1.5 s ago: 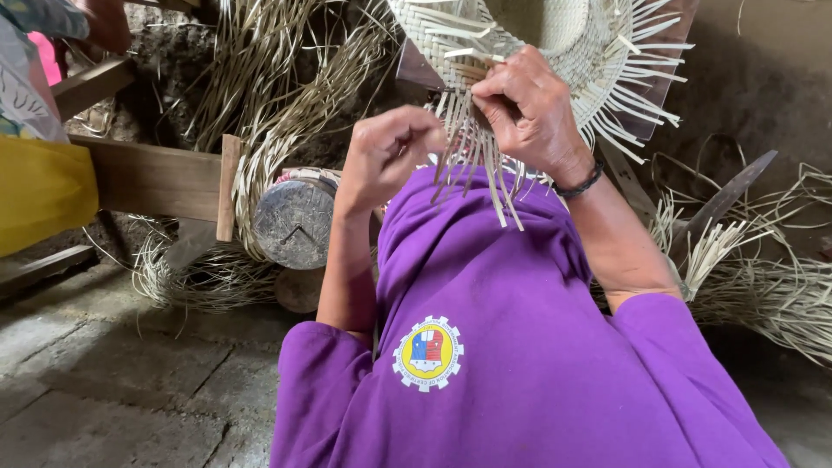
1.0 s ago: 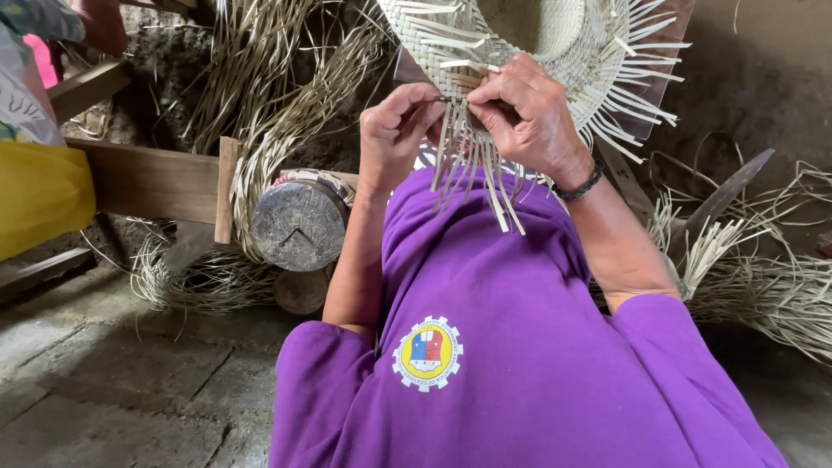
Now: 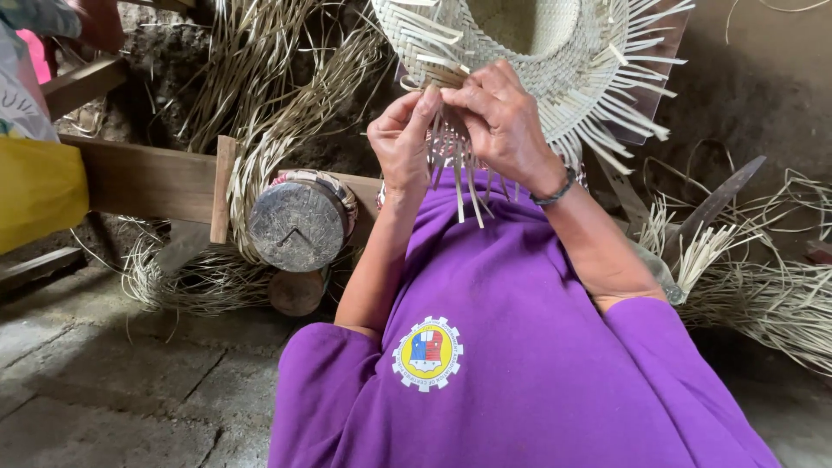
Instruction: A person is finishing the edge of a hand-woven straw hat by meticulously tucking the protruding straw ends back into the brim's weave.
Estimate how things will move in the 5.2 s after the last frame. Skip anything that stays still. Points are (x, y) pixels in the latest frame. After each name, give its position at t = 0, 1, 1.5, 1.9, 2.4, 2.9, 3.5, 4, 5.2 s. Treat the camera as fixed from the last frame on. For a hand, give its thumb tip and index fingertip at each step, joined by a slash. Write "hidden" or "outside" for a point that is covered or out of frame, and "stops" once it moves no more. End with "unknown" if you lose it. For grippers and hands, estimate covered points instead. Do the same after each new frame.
woven straw hat: (520, 49) (522, 2) (555, 35) (641, 26) (638, 35) (639, 45) (640, 46) (630, 49) (620, 41)
left hand: (433, 95)/(432, 87) (453, 45)/(464, 36) (425, 29)/(416, 41) (525, 55)/(529, 21) (528, 53)/(528, 17) (533, 46)/(530, 46) (535, 56)/(529, 56) (529, 77)/(520, 44) (539, 96)/(516, 88)
right hand: (456, 102)/(444, 94) (535, 154)/(519, 145) (593, 150)/(575, 124) (543, 66)/(534, 41) (553, 76)/(544, 47) (560, 97)/(539, 59) (559, 85)/(550, 67) (556, 80)/(554, 70) (557, 86)/(555, 88)

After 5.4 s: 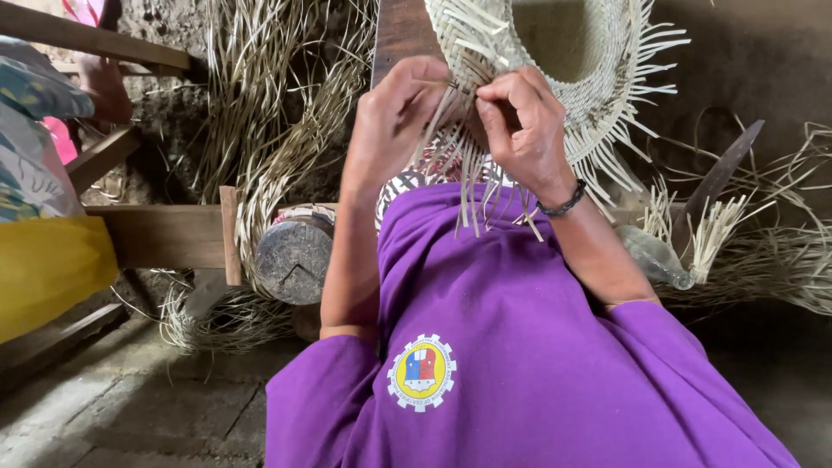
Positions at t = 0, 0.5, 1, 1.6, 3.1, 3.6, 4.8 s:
woven straw hat: (543, 58) (545, 63) (539, 63) (540, 65) (542, 65) (529, 68) (529, 68)
left hand: (437, 92)/(445, 72) (413, 115)/(420, 121) (438, 98)/(445, 95) (450, 100)/(453, 96) (445, 82)/(443, 72) (437, 77)/(428, 106) (454, 108)/(457, 91)
right hand: (483, 99)/(483, 97) (479, 100)/(482, 99) (477, 105)/(480, 103) (477, 107)/(481, 108) (527, 122)/(499, 101) (474, 107)/(464, 94) (498, 107)/(466, 96)

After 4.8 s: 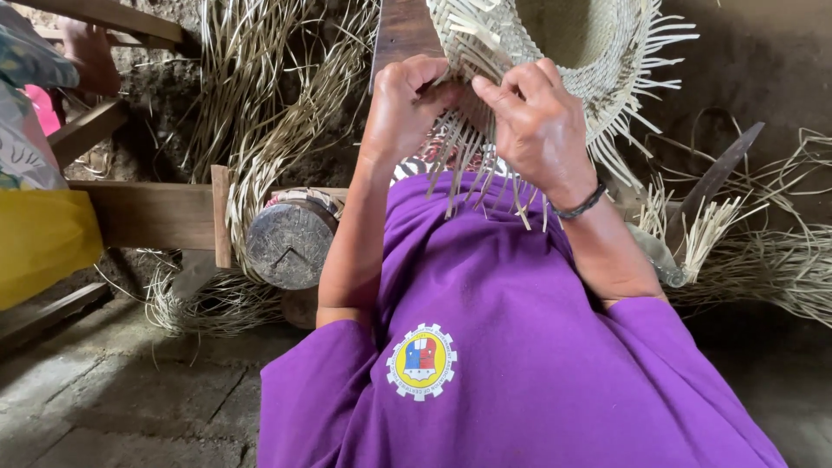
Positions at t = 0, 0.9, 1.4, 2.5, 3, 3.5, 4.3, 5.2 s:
woven straw hat: (543, 52) (546, 48) (553, 41) (535, 35) (542, 36) (531, 36) stops
left hand: (463, 91)/(467, 73) (467, 84)/(456, 88) (443, 117)/(454, 120) (438, 70)/(433, 56) (450, 68)/(455, 78) (433, 63)/(433, 52) (442, 59)/(441, 48) (453, 95)/(453, 67)
right hand: (509, 92)/(477, 78) (488, 84)/(487, 87) (489, 82)/(490, 82) (470, 85)/(476, 87) (462, 82)/(461, 79) (522, 108)/(493, 84) (479, 90)/(463, 71) (495, 96)/(463, 82)

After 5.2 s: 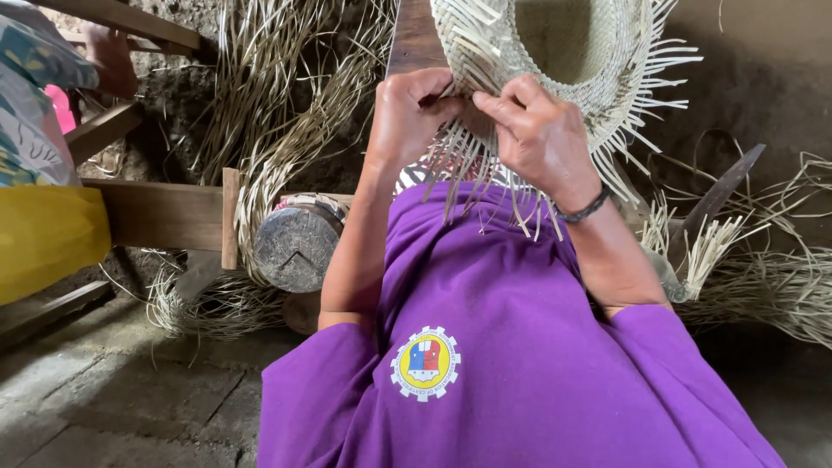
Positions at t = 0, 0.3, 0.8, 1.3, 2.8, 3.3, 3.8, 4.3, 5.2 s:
left hand: (467, 106)/(468, 80) (469, 110)/(431, 113) (472, 108)/(468, 94) (448, 144)/(458, 134) (450, 80)/(445, 114) (457, 84)/(456, 76) (463, 85)/(462, 81) (452, 81)/(448, 67) (455, 75)/(456, 63)
right hand: (508, 109)/(477, 95) (493, 108)/(481, 96) (488, 102)/(486, 103) (490, 99)/(490, 101) (466, 94)/(469, 98) (475, 100)/(467, 93) (510, 120)/(474, 86) (549, 137)/(511, 109) (493, 104)/(477, 85)

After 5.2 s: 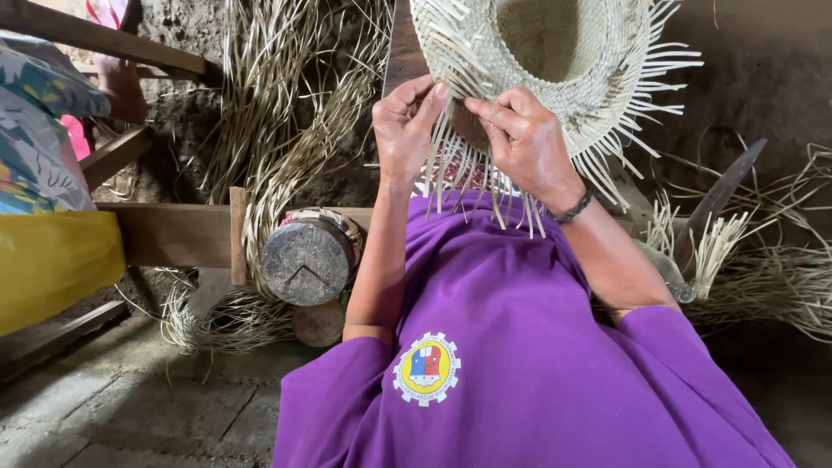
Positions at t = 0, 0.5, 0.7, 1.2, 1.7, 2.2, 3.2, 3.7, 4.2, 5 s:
left hand: (444, 91)/(444, 80) (452, 99)/(446, 84) (454, 109)/(450, 90) (453, 111)/(446, 84) (425, 102)/(422, 77) (442, 141)/(450, 136) (444, 106)/(446, 99) (442, 102)/(447, 99) (436, 89)/(438, 90) (435, 87)/(439, 72)
right hand: (483, 117)/(466, 99) (478, 112)/(470, 105) (484, 116)/(466, 102) (478, 113)/(471, 109) (473, 105)/(471, 110) (474, 106)/(472, 110) (468, 111)/(472, 112) (453, 100)/(452, 104) (492, 118)/(454, 93) (484, 113)/(465, 97)

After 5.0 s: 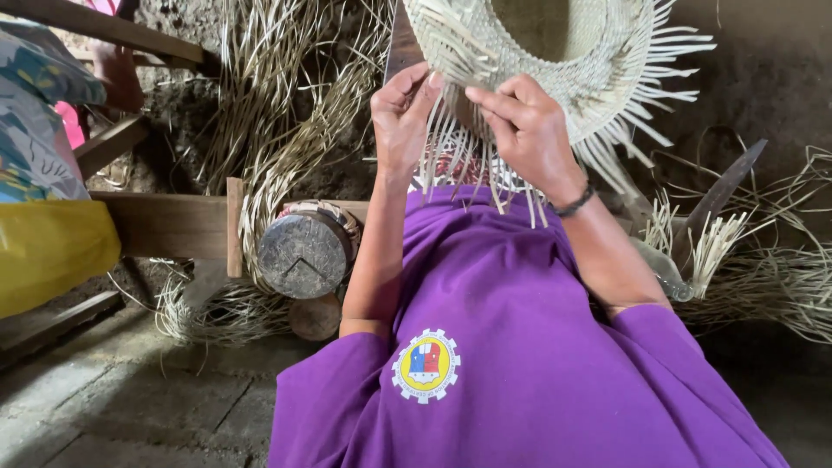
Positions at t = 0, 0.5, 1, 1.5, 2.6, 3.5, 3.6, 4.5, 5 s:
left hand: (440, 79)/(444, 64) (441, 80)/(437, 64) (458, 100)/(460, 85) (467, 107)/(459, 88) (440, 140)/(444, 134) (432, 112)/(438, 98) (435, 113)/(442, 98) (440, 89)/(412, 86) (446, 86)/(448, 80)
right hand: (488, 107)/(469, 90) (482, 102)/(465, 86) (487, 109)/(474, 94) (489, 109)/(483, 99) (482, 98)/(483, 102) (477, 105)/(477, 107) (477, 106)/(477, 108) (467, 104)/(469, 102) (462, 102)/(456, 93)

